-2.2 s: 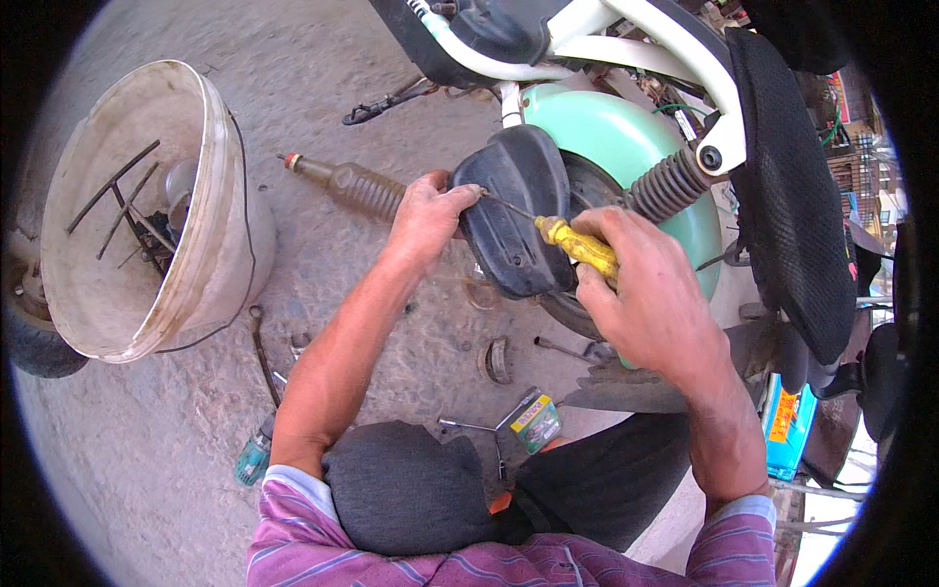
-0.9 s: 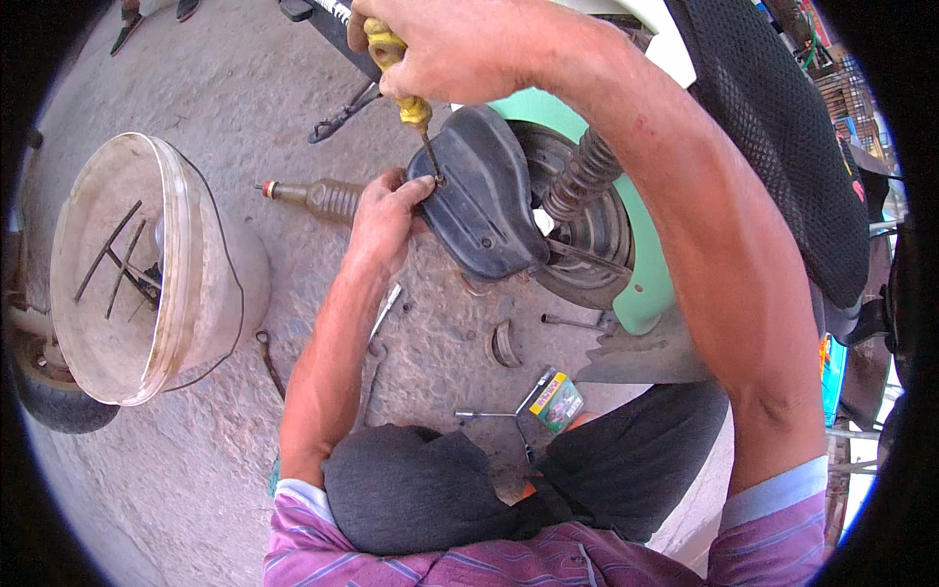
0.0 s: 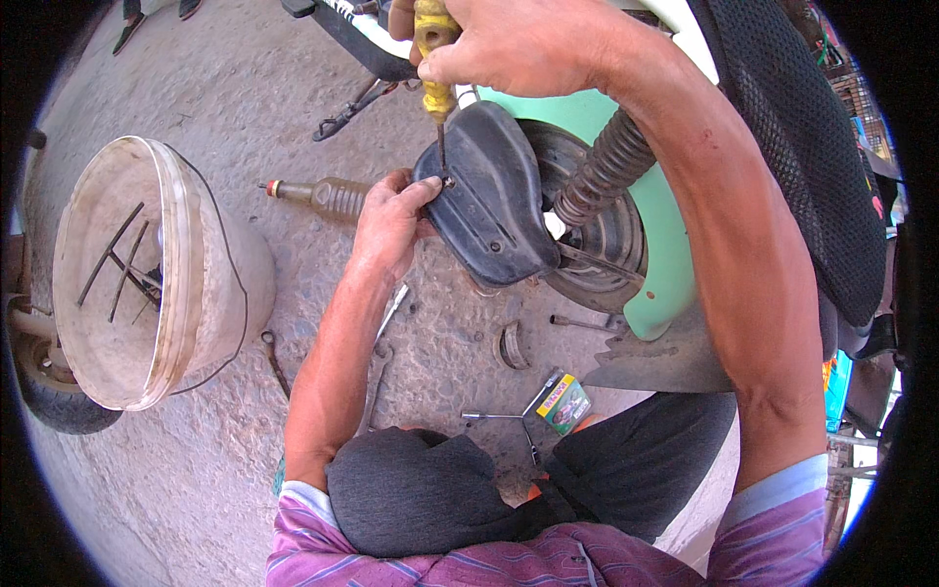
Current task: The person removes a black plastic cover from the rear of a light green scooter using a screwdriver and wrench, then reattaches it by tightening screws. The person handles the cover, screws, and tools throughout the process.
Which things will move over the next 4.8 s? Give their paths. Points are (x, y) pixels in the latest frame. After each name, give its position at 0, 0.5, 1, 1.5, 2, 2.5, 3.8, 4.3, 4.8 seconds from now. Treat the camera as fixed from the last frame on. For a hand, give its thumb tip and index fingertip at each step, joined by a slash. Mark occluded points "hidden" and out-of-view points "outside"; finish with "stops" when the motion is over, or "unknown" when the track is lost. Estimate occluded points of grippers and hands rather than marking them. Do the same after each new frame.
yellow-handled screwdriver: (436, 88) (451, 98) (443, 98) (456, 100) (448, 108) (445, 107) (456, 106) (462, 111) (465, 135)
right hand: (448, 57)/(431, 37) (464, 59)/(458, 40) (460, 64)/(449, 43) (475, 62)/(466, 46) (474, 73)/(460, 49) (467, 71)/(456, 51) (446, 67)/(478, 48) (477, 77)/(483, 45) (462, 107)/(508, 72)

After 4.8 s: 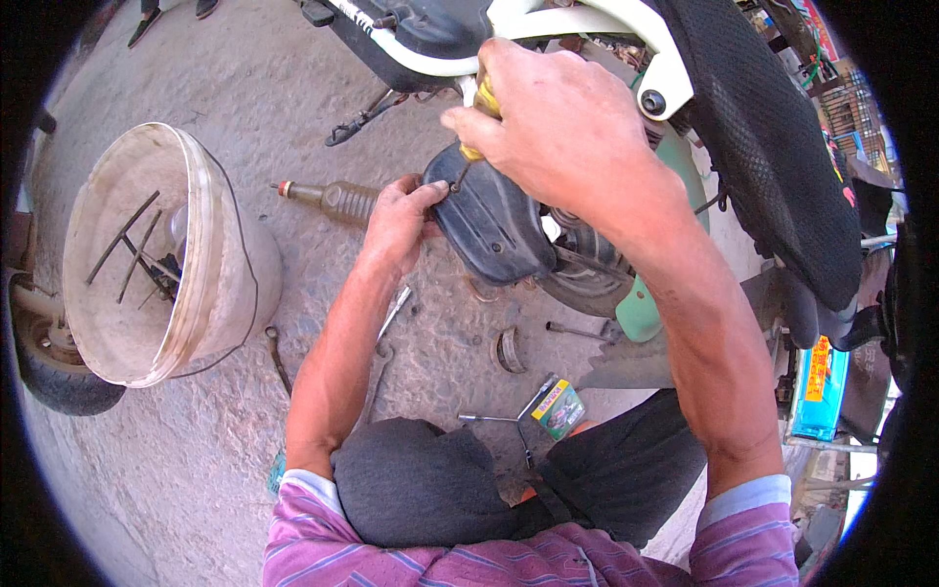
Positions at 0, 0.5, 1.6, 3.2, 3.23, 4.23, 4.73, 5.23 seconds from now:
yellow-handled screwdriver: (474, 142) (474, 148) (485, 89) (478, 95) (478, 95) (487, 113) (490, 110) (496, 102)
black plastic cover: (491, 217) (492, 219) (516, 248) stops
left hand: (442, 182)/(445, 182) (432, 180)/(418, 166) (491, 157)/(480, 129) (496, 158)/(505, 149) (498, 156)/(508, 148) (504, 145)/(504, 115) (513, 153)/(514, 137) (517, 145)/(518, 131)
right hand: (473, 117)/(513, 87) (474, 107)/(504, 76) (478, 105)/(521, 80) (483, 114)/(514, 93) (478, 115)/(511, 89) (474, 127)/(516, 98) (475, 125)/(515, 89) (496, 117)/(516, 82)

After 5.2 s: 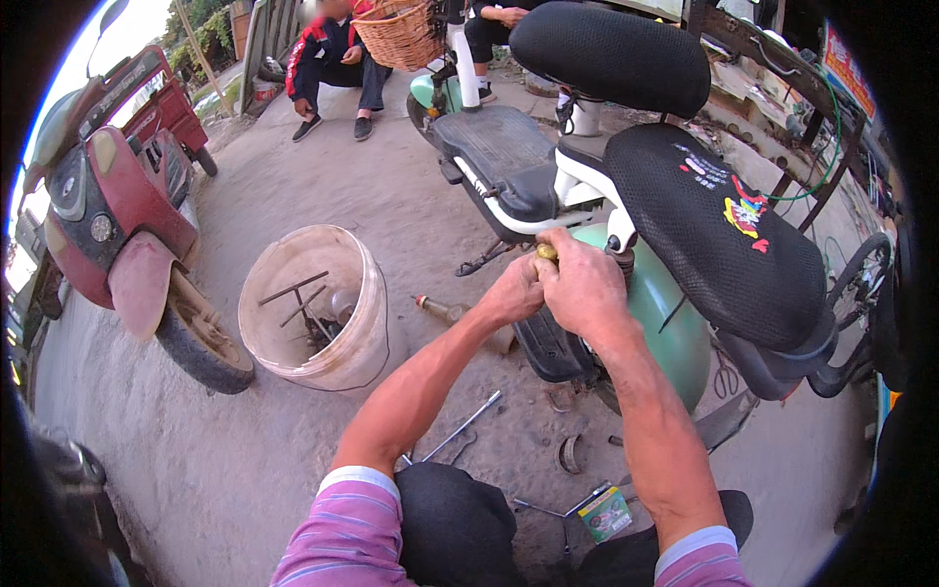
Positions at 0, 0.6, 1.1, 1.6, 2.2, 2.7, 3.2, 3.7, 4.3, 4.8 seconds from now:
black plastic cover: (553, 346) (553, 346) (553, 346) (553, 346) (551, 315) (555, 322) (543, 321) stops
left hand: (564, 282)/(567, 272) (564, 277)/(560, 270) (564, 266)/(560, 254) (562, 257)/(553, 246) (574, 255)/(562, 258) (565, 253)/(554, 252) (573, 257)/(563, 258) (570, 282)/(573, 252) (572, 274)/(573, 268) (569, 285)/(572, 264)
right hand: (536, 263)/(553, 241) (532, 260)/(558, 246) (535, 257)/(549, 237) (526, 268)/(552, 239) (542, 354)/(551, 338) (534, 370)/(541, 356) (542, 333)/(551, 308) (501, 243)/(496, 228) (533, 209)/(529, 204) (539, 209)/(534, 203)

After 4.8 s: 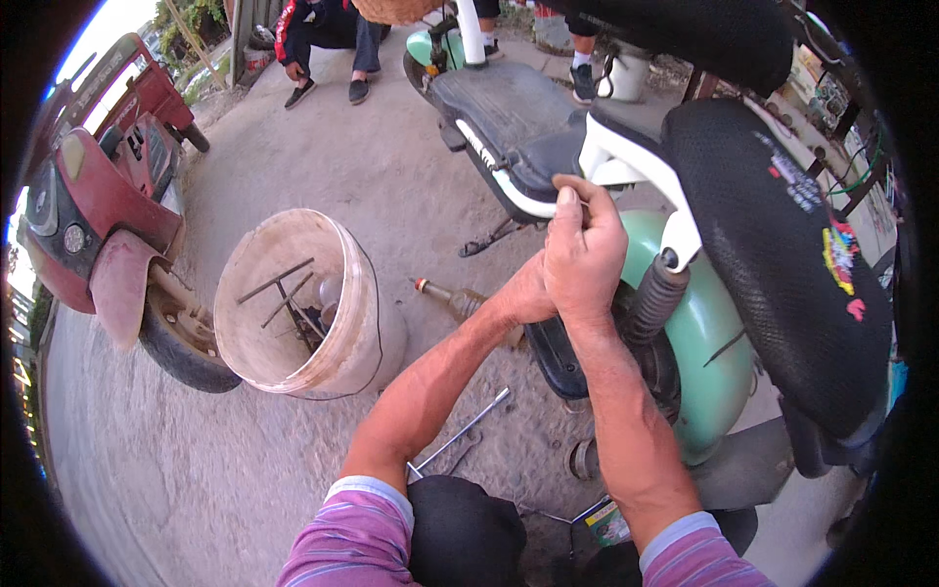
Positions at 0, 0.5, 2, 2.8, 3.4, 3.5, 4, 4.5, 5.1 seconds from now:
yellow-handled screwdriver: hidden (559, 288) (541, 398) (532, 489) (528, 482) (528, 481) (528, 480) (524, 477) (510, 484)
black plastic cover: (558, 357) (558, 357) (557, 329) (572, 323) stops
left hand: (596, 289)/(599, 260) (522, 294)/(520, 292) (534, 311)/(540, 320) (506, 402)/(499, 392) (568, 368)/(571, 353) (566, 363)/(569, 348) (562, 361)/(565, 348) (570, 362)/(571, 350) (559, 357)/(539, 330)
right hand: (565, 195)/(558, 186) (549, 232)/(523, 214) (580, 365)/(558, 337) (513, 493)/(508, 479) (511, 487)/(508, 471) (512, 486)/(508, 471) (512, 484)/(507, 468) (506, 479)/(504, 470) (495, 489)/(493, 478)

